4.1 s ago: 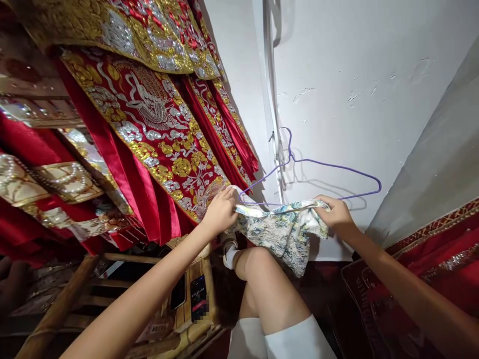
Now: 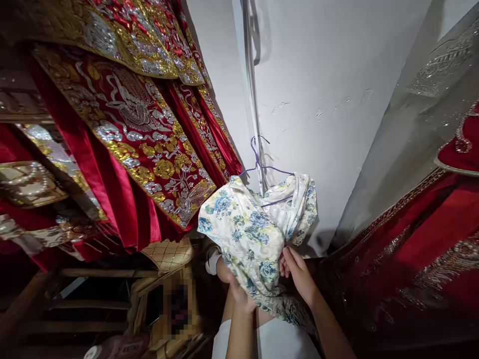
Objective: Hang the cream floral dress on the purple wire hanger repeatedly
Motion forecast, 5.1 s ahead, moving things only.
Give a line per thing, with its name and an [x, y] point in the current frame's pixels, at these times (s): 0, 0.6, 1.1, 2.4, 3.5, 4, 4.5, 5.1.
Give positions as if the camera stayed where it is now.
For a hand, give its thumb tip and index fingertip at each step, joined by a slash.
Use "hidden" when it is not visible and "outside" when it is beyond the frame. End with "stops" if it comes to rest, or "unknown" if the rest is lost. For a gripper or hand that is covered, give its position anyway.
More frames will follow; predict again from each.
cream floral dress: [256, 234] [263, 227] [269, 216] [267, 215] [286, 258] [285, 267] [271, 231] [262, 230]
purple wire hanger: [260, 179] [260, 179] [260, 179] [260, 179] [260, 179] [260, 179] [260, 179] [272, 184]
left hand: [255, 263]/[259, 252] [263, 266]/[264, 256] [271, 268]/[264, 255] [248, 190]/[252, 191] [298, 278]/[303, 288] [272, 240]/[284, 233] [229, 228]/[218, 236] [231, 194]/[228, 191]
right hand: [283, 249]/[282, 264] [272, 252]/[274, 261] [277, 263]/[281, 278] [257, 198]/[258, 206] [298, 247]/[281, 264] [273, 252]/[272, 252] [283, 191]/[274, 178] [291, 215]/[280, 212]

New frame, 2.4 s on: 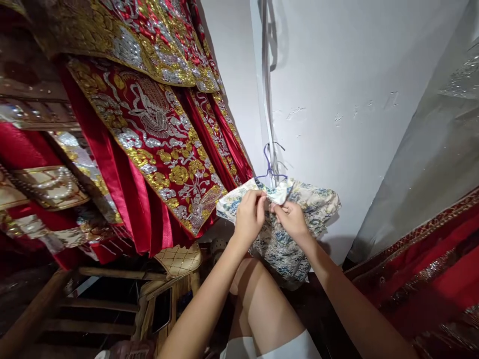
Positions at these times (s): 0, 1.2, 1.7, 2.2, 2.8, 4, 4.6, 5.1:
cream floral dress: [283, 224] [304, 274] [304, 285] [285, 242] [277, 241] [291, 235] [259, 301] [277, 222]
purple wire hanger: [271, 176] [271, 176] [271, 176] [271, 176] [289, 192] [276, 181] [203, 228] [291, 176]
left hand: [264, 197]/[268, 199] [321, 300]/[327, 312] [289, 253]/[302, 245] [241, 236]/[229, 243] [245, 200]/[242, 197] [217, 199]/[238, 199] [207, 191]/[230, 206] unknown
right hand: [271, 205]/[273, 214] [317, 262]/[297, 279] [290, 266]/[288, 265] [298, 199]/[288, 185] [308, 225]/[296, 221] [345, 201]/[323, 199] [276, 268]/[258, 234] [307, 209]/[313, 177]

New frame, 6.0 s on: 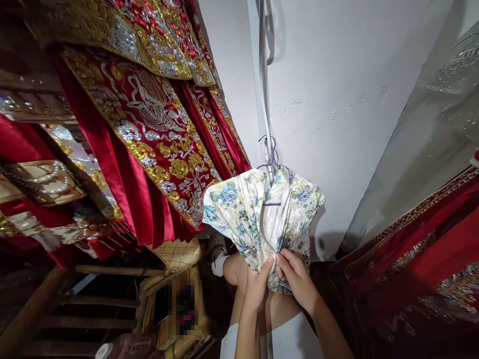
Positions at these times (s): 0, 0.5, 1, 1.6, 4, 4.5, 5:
cream floral dress: [263, 219] [271, 219] [275, 212] [273, 210] [296, 276] [310, 276] [319, 270]
left hand: [271, 257]/[271, 248] [265, 263]/[258, 254] [286, 263]/[287, 269] [278, 238]/[276, 234] [303, 291]/[311, 300] [286, 234]/[300, 225] [269, 263]/[254, 266]
right hand: [278, 254]/[283, 271] [287, 260]/[293, 275] [285, 261]/[283, 272] [279, 195]/[277, 202] [292, 256]/[296, 274] [299, 250]/[296, 263] [319, 252]/[325, 249]

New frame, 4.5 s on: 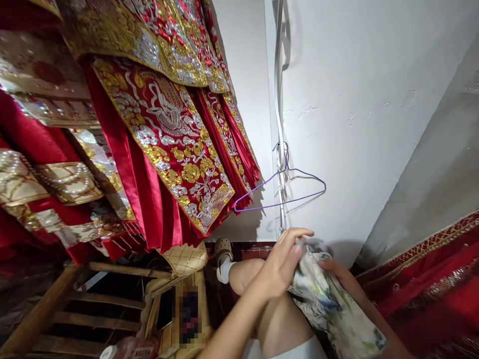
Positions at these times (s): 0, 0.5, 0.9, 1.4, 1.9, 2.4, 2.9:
cream floral dress: [326, 294] [335, 288] [312, 246] [278, 237] [285, 236] [287, 239] [282, 240]
purple wire hanger: [283, 186] [283, 186] [283, 186] [283, 186] [305, 183] [308, 180] [300, 186]
left hand: [300, 245]/[314, 235] [278, 273]/[262, 276] [256, 247]/[245, 242] [232, 241]/[227, 237] [224, 210]/[235, 212] [232, 200]/[240, 203] [251, 183]/[253, 181]
right hand: [313, 262]/[309, 276] [337, 267]/[343, 264] [329, 204]/[331, 212] [297, 205]/[293, 208] [310, 205]/[316, 215] [312, 207]/[319, 217] [300, 216]/[304, 222]

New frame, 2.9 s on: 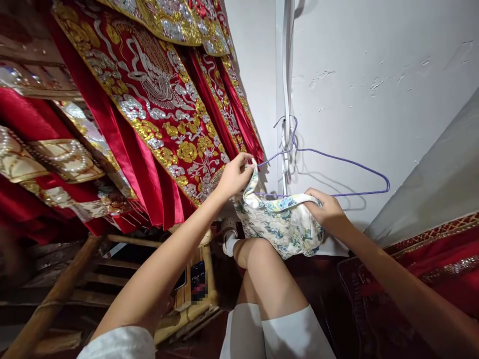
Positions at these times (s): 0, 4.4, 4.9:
cream floral dress: [283, 224] [287, 226] [292, 216]
purple wire hanger: [305, 170] [286, 171] [286, 171]
left hand: [253, 166]/[255, 164] [281, 273]/[282, 246] [288, 262]/[275, 246]
right hand: [303, 201]/[306, 208] [301, 244]/[304, 259] [308, 248]/[312, 261]

